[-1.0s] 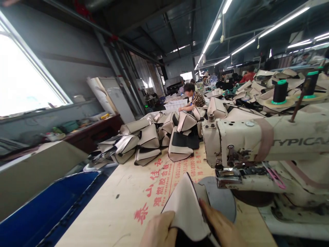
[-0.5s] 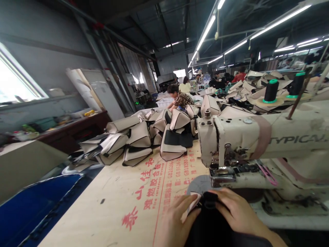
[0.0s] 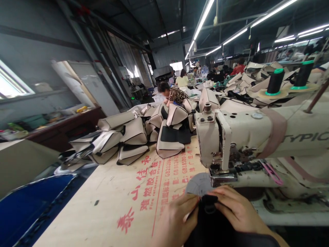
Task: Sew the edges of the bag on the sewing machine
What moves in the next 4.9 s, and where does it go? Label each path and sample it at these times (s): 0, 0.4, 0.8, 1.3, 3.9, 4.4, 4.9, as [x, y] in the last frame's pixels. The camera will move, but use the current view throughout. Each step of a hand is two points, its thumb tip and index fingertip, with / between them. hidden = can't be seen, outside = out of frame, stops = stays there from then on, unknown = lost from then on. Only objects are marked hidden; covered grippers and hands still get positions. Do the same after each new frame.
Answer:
beige and black fabric bag: [208, 225] [212, 221] [212, 224] [213, 222] [186, 202] [182, 203] [180, 198]
left hand: [198, 210]/[206, 204] [200, 202]/[200, 198] [202, 205]/[209, 202] [204, 203]/[203, 202] unknown
right hand: [218, 206]/[208, 196] [216, 204]/[217, 212] [218, 206]/[219, 214] [222, 204]/[212, 201] [215, 181]/[208, 185] [216, 180]/[206, 184] [214, 179]/[208, 179]

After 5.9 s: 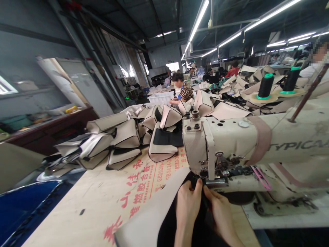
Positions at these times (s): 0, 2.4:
right hand: [204, 189]/[199, 189] [266, 208]/[265, 199]

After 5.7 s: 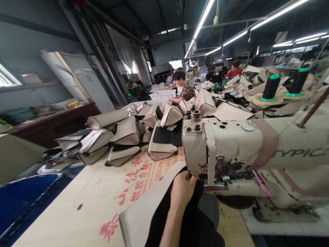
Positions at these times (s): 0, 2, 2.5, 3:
beige and black fabric bag: [163, 209] [150, 222] [158, 236] hidden
left hand: [195, 174]/[193, 183] [153, 229]/[154, 216] [170, 234]/[172, 216] unknown

